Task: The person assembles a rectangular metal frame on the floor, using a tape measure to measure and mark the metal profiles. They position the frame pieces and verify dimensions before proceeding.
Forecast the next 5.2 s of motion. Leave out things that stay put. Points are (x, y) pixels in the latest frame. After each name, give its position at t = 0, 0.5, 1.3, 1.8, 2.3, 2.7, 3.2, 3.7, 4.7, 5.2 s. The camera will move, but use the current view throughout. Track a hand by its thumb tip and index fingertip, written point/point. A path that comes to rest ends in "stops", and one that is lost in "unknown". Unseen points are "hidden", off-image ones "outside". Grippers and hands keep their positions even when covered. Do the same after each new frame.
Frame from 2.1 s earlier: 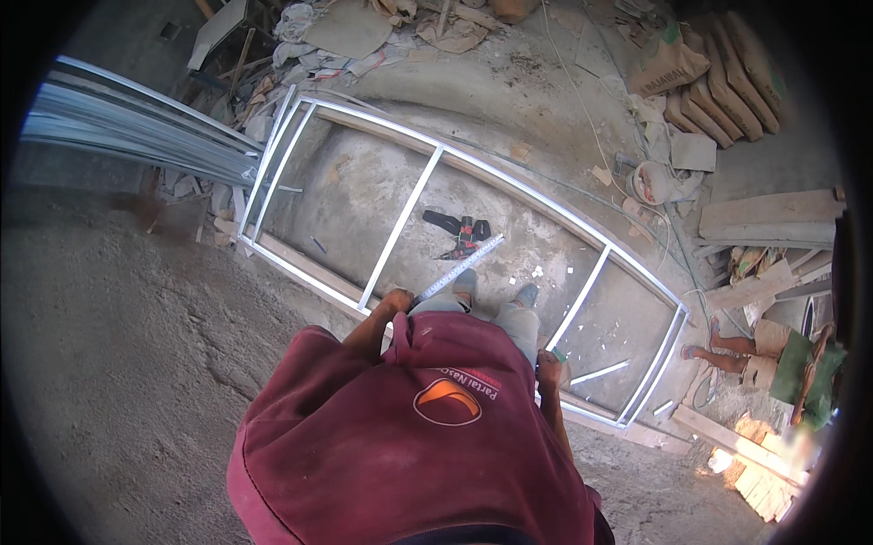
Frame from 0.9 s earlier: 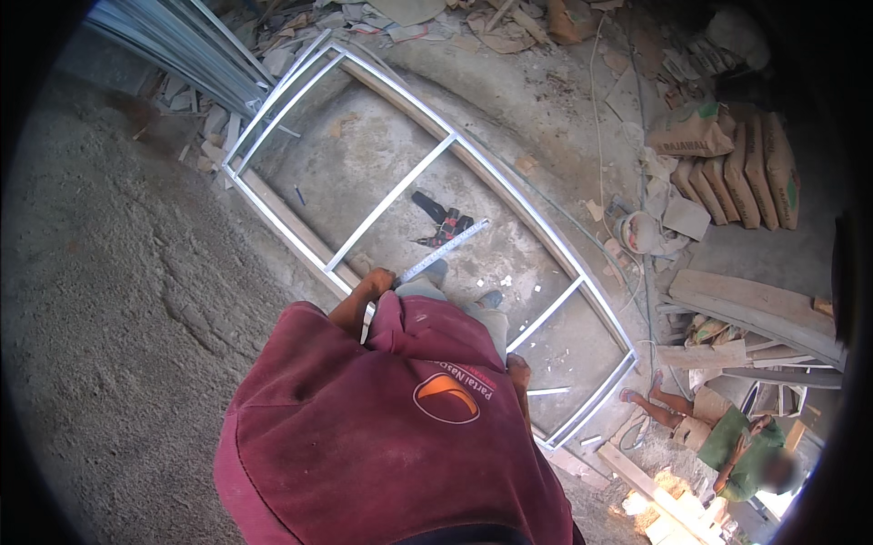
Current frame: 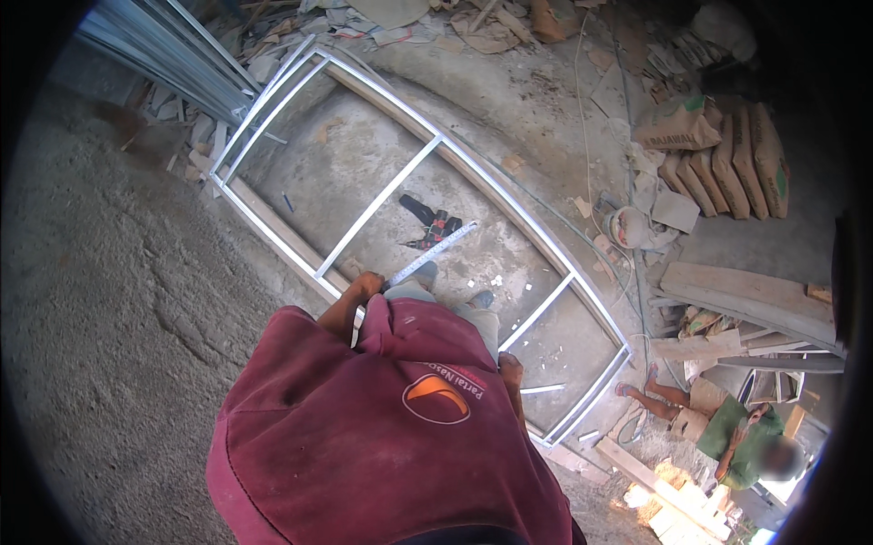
tape measure: (383, 286) (386, 285) (382, 284) (425, 269) (463, 291) (467, 297) (439, 285) (314, 277) (303, 300) (304, 297)
rectangular metal frame: (434, 248) (434, 248) (434, 248) (434, 248) (434, 248) (434, 248) (434, 248) (434, 248) (436, 271) (439, 270)
left hand: (382, 290)/(378, 287) (382, 289)/(379, 286) (386, 285)/(384, 285) (424, 259)/(425, 263) (462, 284)/(463, 281) (463, 290)/(459, 273) (425, 273)/(413, 257) (318, 272)/(317, 277) (300, 283)/(302, 295) (302, 280)/(303, 291)
right hand: (501, 353)/(499, 352) (503, 352)/(499, 353) (508, 348)/(507, 348) (567, 229)/(578, 225) (542, 182)/(534, 192) (480, 252)/(482, 261) (459, 249)/(461, 249) (464, 198)/(470, 193) (464, 157)/(468, 149) (467, 163)/(471, 150)

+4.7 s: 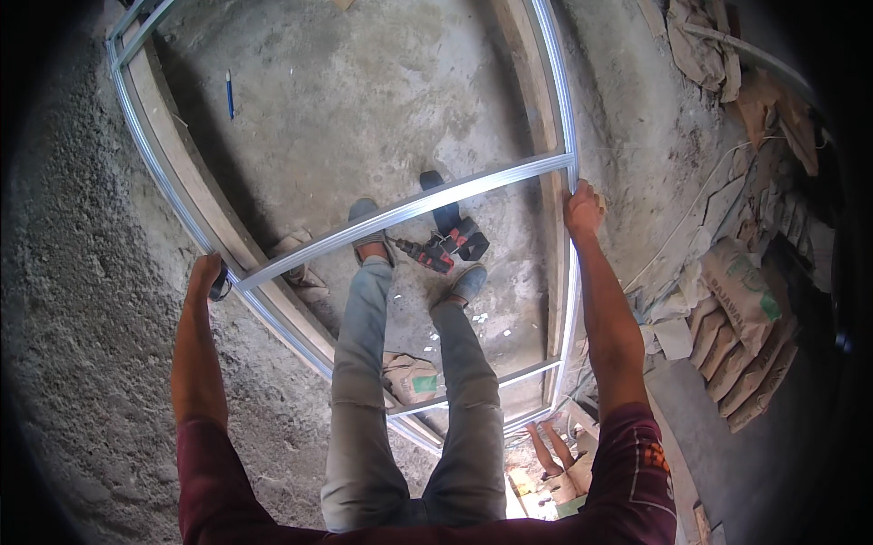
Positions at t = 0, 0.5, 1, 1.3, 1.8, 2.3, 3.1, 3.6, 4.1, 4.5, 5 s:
tape measure: (218, 279) (221, 276) (321, 414) (345, 441) (356, 419) (350, 406) (348, 406) (349, 409) (345, 405) stops
left hand: (218, 249)/(219, 266) (221, 245)/(221, 263) (329, 400)/(323, 388) (356, 447)/(355, 424) (353, 423)/(371, 407) (350, 410)/(366, 393) stops
right hand: (568, 194)/(580, 186) (568, 215)/(586, 199) (437, 431)/(468, 413) (412, 425)/(445, 413) (406, 421)/(419, 412) (401, 423)/(409, 416) (395, 420)/(406, 414) (394, 420)/(404, 413) stops

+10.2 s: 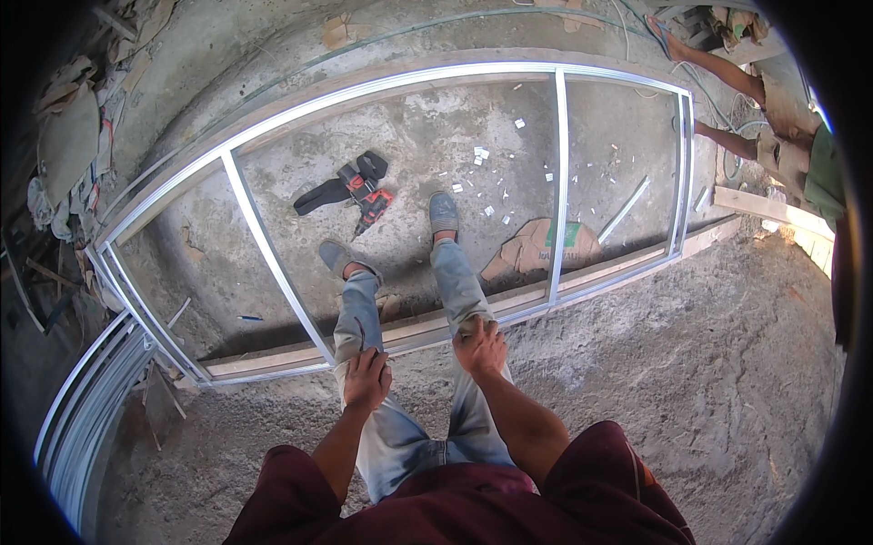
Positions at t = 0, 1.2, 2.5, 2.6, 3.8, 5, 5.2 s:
tape measure: (383, 372) (385, 372) hidden hidden (317, 417) (326, 428) (277, 407)
left hand: (387, 371)/(385, 355) (387, 371)/(385, 355) (392, 369)/(388, 355) (390, 369)/(385, 354) (310, 417)/(311, 405) (312, 419)/(319, 411) (266, 404)/(275, 396)
right hand: (460, 338)/(480, 315) (460, 337)/(480, 316) (468, 331)/(484, 314) (468, 330)/(482, 312) (290, 335)/(297, 306) (298, 313)/(300, 282) (216, 307)/(217, 280)

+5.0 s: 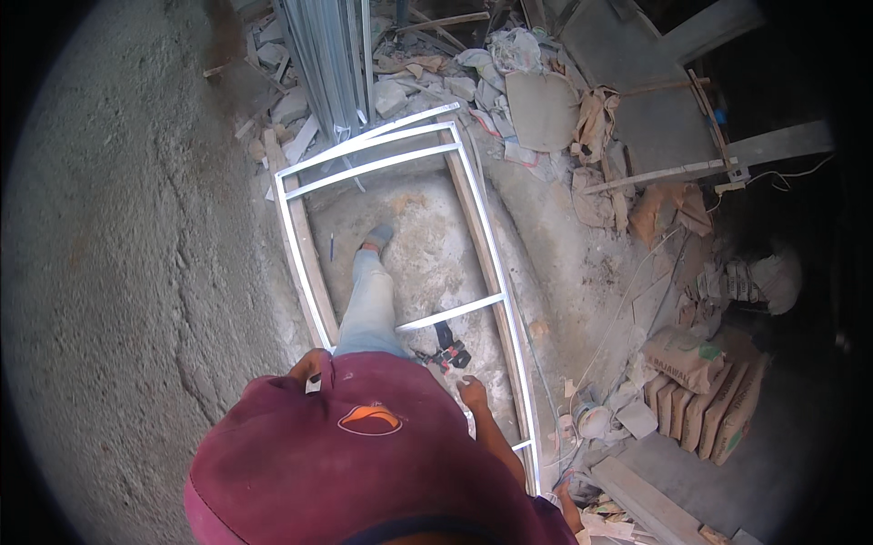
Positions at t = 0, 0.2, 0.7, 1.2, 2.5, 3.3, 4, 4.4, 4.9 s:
tape measure: (316, 373) (316, 317) (312, 342) (324, 338) hidden (465, 252) (441, 421) (437, 415) (443, 395)
loose metal profile strip: (386, 128) (386, 128) (384, 138) (389, 149) (473, 312) (431, 446) (365, 478) (375, 485) (380, 489)
left hand: (331, 365)/(328, 365) (322, 309)/(322, 313) (316, 337)/(322, 341) (327, 334)/(333, 338) (305, 241)/(304, 246) (485, 261)/(475, 262) (449, 420)/(439, 417) (446, 416)/(437, 409) (453, 396)/(460, 395)
right hand: (456, 382)/(464, 377) (451, 319)/(461, 315) (405, 131)/(402, 125) (409, 133)/(405, 131) (428, 362)/(438, 370) (387, 441)/(381, 448) (375, 474)/(366, 480) (385, 475)/(380, 483) (447, 398)/(439, 390)

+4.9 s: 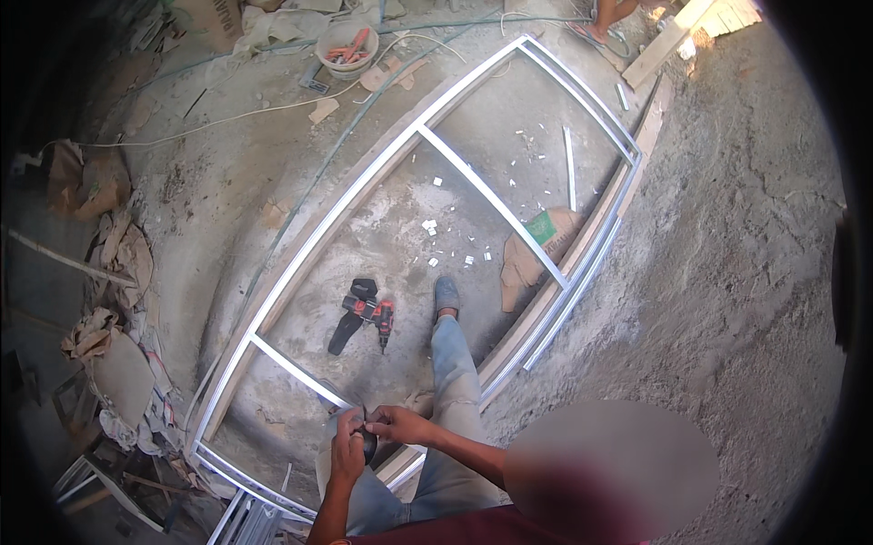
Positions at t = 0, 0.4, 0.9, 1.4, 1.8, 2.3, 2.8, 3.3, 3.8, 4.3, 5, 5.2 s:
tape measure: (366, 440) (314, 492) (323, 520) (299, 497) (284, 512) (282, 477) (342, 382) (355, 356) (345, 356) (338, 349) (295, 293) (290, 288)
left hand: (357, 434)/(355, 409) (304, 494)/(293, 469) (317, 516)/(321, 501) (284, 495)/(293, 493) (273, 506)/(276, 489) (281, 470)/(289, 462) (334, 356)/(342, 356) (345, 332)/(352, 336) (336, 332)/(341, 338) (325, 325)/(329, 332) (293, 278)/(303, 268) (289, 274)/(297, 263)
right hand: (367, 428)/(370, 425) (313, 489)/(314, 470) (413, 253)/(410, 235) (300, 470)/(309, 466) (306, 420)/(309, 427) (472, 200)/(465, 211) (426, 237)/(424, 247) (431, 213)/(428, 224) (420, 215)/(418, 226) (410, 214)/(409, 224) (372, 347)/(372, 351) (402, 396)/(402, 397)

